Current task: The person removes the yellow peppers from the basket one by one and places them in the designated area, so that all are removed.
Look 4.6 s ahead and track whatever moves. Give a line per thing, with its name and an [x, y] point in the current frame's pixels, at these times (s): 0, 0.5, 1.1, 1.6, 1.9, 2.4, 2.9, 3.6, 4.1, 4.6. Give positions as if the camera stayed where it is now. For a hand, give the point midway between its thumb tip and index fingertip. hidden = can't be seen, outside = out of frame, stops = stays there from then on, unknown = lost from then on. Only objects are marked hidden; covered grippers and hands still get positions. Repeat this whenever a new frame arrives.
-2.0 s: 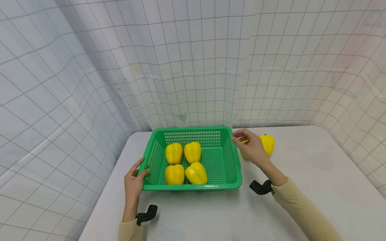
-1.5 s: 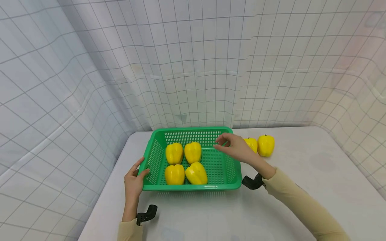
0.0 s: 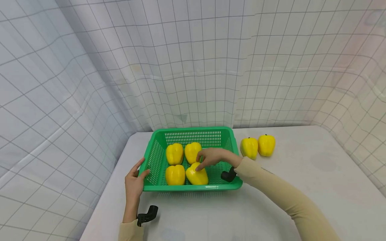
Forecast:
yellow bell pepper: [197, 175] [197, 175] [197, 175] [198, 174] [198, 175] [198, 174] [197, 171] [197, 166] [198, 159] [201, 155]
right hand: [190, 166] [188, 168] [188, 169] [189, 169] [189, 169] [190, 168] [191, 164] [191, 158] [193, 151] [195, 147]

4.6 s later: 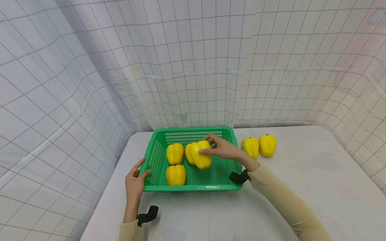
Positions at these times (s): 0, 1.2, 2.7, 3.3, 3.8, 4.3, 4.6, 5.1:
yellow bell pepper: [202, 155] [214, 146] [246, 136] [259, 134] [270, 133] [279, 135] [283, 137] [288, 139]
right hand: [196, 147] [209, 138] [242, 127] [255, 124] [267, 123] [278, 125] [283, 129] [288, 132]

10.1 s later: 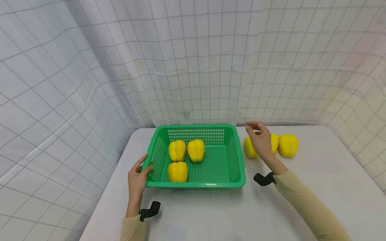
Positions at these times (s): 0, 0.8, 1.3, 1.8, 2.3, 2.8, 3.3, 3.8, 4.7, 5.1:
right hand: [241, 125] [211, 135] [198, 140] [194, 139] [191, 141] [190, 142] [189, 143] [191, 144] [192, 146] [193, 147]

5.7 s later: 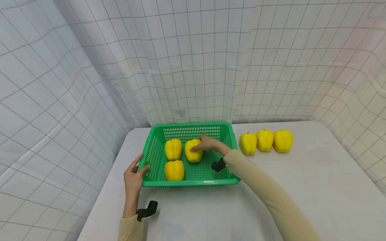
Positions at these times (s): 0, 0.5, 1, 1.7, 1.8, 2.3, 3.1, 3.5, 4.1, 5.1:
yellow bell pepper: [194, 151] [194, 149] [193, 145] [197, 139] [198, 138] [208, 134] [236, 137] [249, 139] [256, 146] [254, 162]
right hand: [189, 145] [189, 142] [188, 138] [191, 132] [192, 132] [203, 127] [232, 128] [245, 130] [254, 138] [251, 153]

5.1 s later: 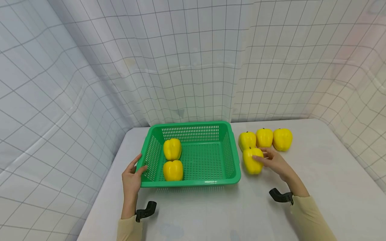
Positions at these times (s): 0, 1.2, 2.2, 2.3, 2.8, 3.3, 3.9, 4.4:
right hand: [250, 153] [250, 158] [250, 158] [250, 158] [250, 158] [253, 153] [250, 144] [237, 139]

